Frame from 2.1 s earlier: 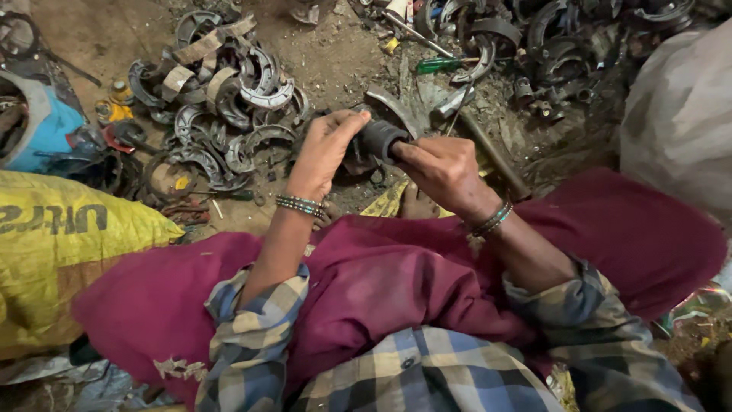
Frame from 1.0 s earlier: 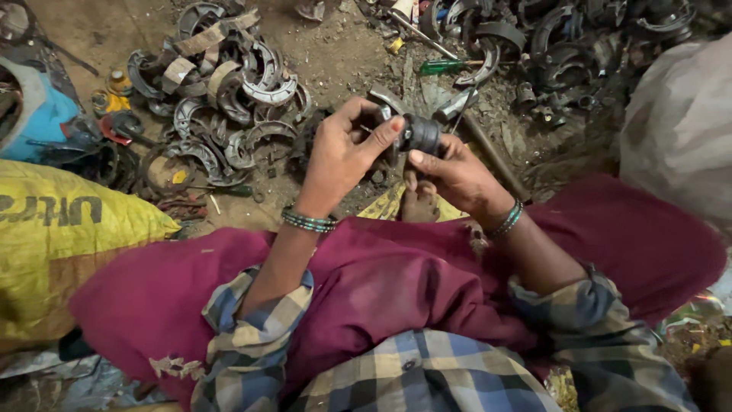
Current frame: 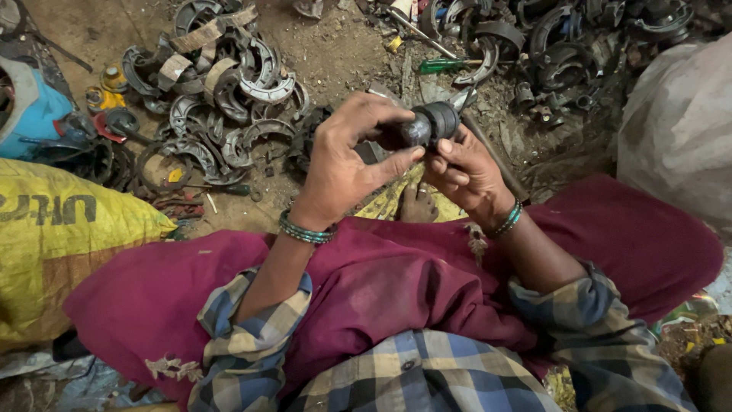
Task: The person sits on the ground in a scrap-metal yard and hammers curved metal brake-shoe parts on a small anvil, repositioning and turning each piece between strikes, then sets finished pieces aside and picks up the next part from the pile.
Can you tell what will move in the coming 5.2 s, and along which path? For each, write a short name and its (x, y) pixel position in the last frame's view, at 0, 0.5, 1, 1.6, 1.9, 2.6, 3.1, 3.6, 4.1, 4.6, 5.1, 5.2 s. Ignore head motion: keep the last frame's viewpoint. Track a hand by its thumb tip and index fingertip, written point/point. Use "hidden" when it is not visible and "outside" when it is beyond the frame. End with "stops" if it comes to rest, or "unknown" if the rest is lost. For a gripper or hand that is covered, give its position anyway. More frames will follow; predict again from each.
black cylindrical rubber-and-metal part: (430, 124) (424, 118) (413, 115) (386, 119) (398, 138) (398, 144) (400, 146) (460, 106) (503, 107) (497, 92) (508, 105) (508, 105)
left hand: (420, 155)/(410, 114) (410, 147)/(401, 109) (379, 113)/(380, 93) (352, 103)/(368, 107) (370, 115)/(377, 113) (379, 122)/(378, 120) (378, 121)/(377, 124) (300, 75)/(302, 75) (257, 93)/(251, 97) (296, 132)/(285, 130) (308, 151)/(296, 144) (311, 152)/(299, 146)
right hand: (446, 142)/(433, 132) (436, 135)/(430, 128) (420, 141)/(413, 116) (414, 145)/(423, 101) (417, 145)/(411, 117) (413, 152)/(416, 125) (407, 154)/(411, 126) (470, 114)/(472, 90) (507, 92)/(510, 76) (488, 94)/(490, 88) (434, 173)/(450, 160) (435, 175)/(448, 160)

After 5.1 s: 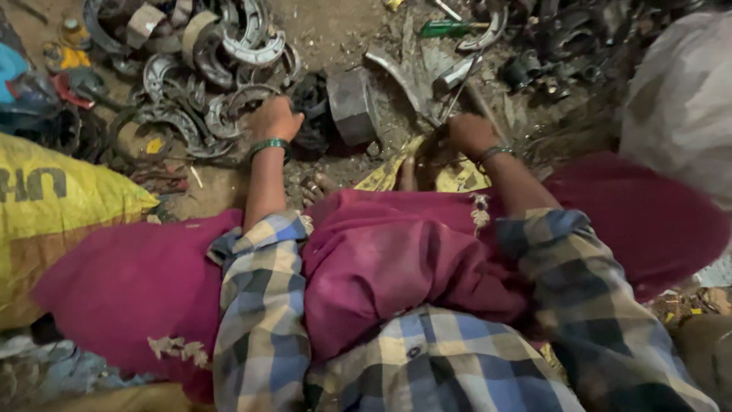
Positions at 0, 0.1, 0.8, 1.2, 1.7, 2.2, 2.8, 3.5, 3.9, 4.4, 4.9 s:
hexagonal steel anvil block: (353, 106) (353, 106) (353, 106) (353, 106) (347, 111) (341, 105) (346, 100) (369, 79) (383, 87) (385, 93) (385, 93)
long curved metal bar: (414, 98) (414, 98) (428, 85) (496, 20) (529, 56) (525, 67) stops
dark rag: (311, 112) (311, 112) (311, 112) (311, 112) (311, 112) (311, 112) (311, 112) (311, 112) (311, 112) (309, 103) (311, 149)
left hand: (301, 117)/(288, 109) (304, 118)/(291, 111) (345, 107)/(322, 111) (344, 117)/(322, 116) (349, 91)/(329, 109) (336, 88)/(333, 112) (347, 92)/(342, 120) (368, 73)/(377, 86) (386, 76)/(375, 99) (317, 122)/(320, 99) (314, 114)/(304, 110)
right hand: (434, 144)/(451, 130) (435, 145)/(449, 130) (450, 114)/(462, 101) (492, 73)/(507, 70) (502, 98)/(521, 103) (426, 80)/(432, 60) (345, 114)/(364, 95) (366, 71)/(386, 65) (378, 65)/(394, 52) (413, 65)/(431, 27) (385, 89)/(382, 67)

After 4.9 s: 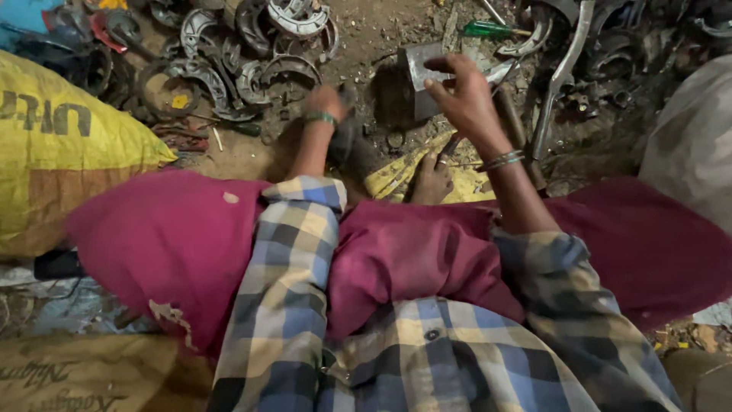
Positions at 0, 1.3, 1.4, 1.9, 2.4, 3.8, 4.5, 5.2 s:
dark rag: (342, 126) (349, 83) (350, 92) (371, 111) (393, 138) (383, 157) (375, 152) (471, 99)
left hand: (343, 95)/(333, 89) (348, 88)/(335, 72) (345, 93)/(329, 74) (377, 92)/(367, 86) (402, 123)/(397, 115) (243, 94)/(237, 96) (214, 66)/(212, 71) (368, 15)/outside
right hand: (423, 78)/(424, 57) (475, 64)/(478, 40) (471, 68)/(475, 48) (467, 69)/(471, 52) (463, 72)/(466, 56) (432, 161)/(421, 133) (425, 145)/(414, 112) (486, 61)/(473, 32)

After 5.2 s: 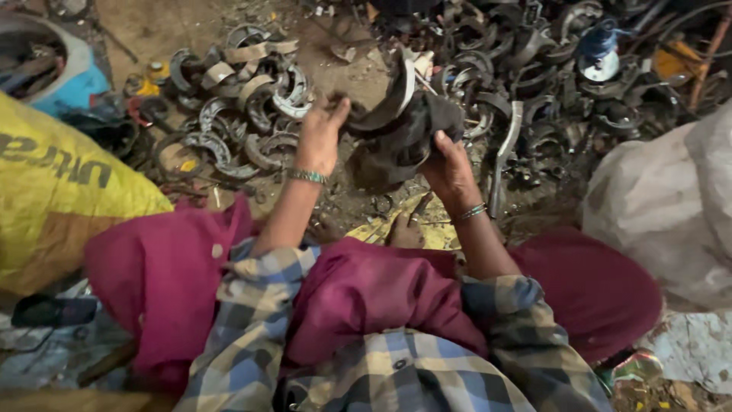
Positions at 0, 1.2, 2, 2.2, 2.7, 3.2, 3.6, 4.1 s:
dark rag: (412, 140) (453, 127) (403, 138) (391, 141) (381, 157) (406, 139) (408, 137) (391, 142)
curved metal brake shoe: (392, 101) (422, 157) (397, 129) (384, 116) (380, 137) (411, 121) (404, 132) (391, 132)
left hand: (348, 101)/(347, 91) (421, 139)/(404, 120) (406, 145)/(391, 130) (394, 138)/(372, 110) (376, 153)/(371, 125) (404, 144)/(386, 95) (423, 157)/(379, 100) (403, 151)/(383, 129)
right hand: (438, 134)/(428, 114) (483, 134)/(471, 124) (417, 149)/(391, 146) (412, 143)/(420, 128) (373, 182)/(390, 123) (408, 155)/(432, 121) (391, 160)/(432, 128) (380, 163)/(407, 130)

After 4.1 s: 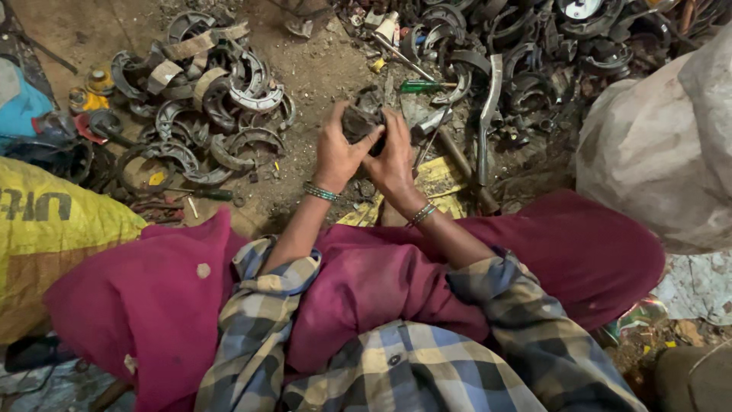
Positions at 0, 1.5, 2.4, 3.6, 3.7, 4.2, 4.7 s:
long curved metal bar: (486, 117) (484, 121) (500, 111) (501, 120) stops
wooden-handled hammer: (455, 151) (455, 151) (455, 151) (445, 141) (444, 140) (444, 129) (413, 106)
dark rag: (366, 121) (341, 140) (341, 143) (347, 141) (346, 141) (349, 141) (355, 144)
curved metal brake shoe: (365, 110) (348, 129) (347, 133) (352, 131) stops
left hand: (381, 129)/(356, 108) (354, 152)/(338, 122) (350, 152)/(339, 124) (352, 149)/(342, 120) stops
right hand: (359, 145)/(382, 105) (457, 157)/(481, 142) (499, 149)/(515, 142) (435, 153)/(462, 142) (433, 153)/(460, 142) (440, 140)/(461, 140) (417, 133)/(422, 136)

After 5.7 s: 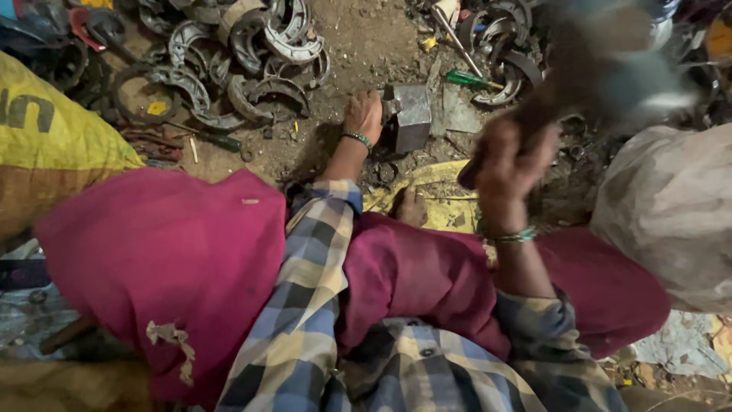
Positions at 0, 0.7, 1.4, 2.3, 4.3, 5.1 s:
wooden-handled hammer: (547, 103) (667, 87) (645, 56) (467, 137) (452, 170) (452, 170)
dark rag: hidden hidden hidden (364, 127) (375, 131) (418, 172)
curved metal brake shoe: (390, 105) (385, 103) (382, 104) (370, 113) hidden hidden
left hand: (378, 118)/(375, 93) (369, 105)/(371, 88) (367, 101)/(366, 87) (376, 142)/(366, 95) (382, 140)/(383, 109) (253, 78)/(249, 69)
right hand: (499, 119)/(504, 113) (610, 114)/(610, 88) (586, 91)/(577, 87) (452, 157)/(472, 156) (591, 139)/(696, 92) (423, 186)/(423, 140)

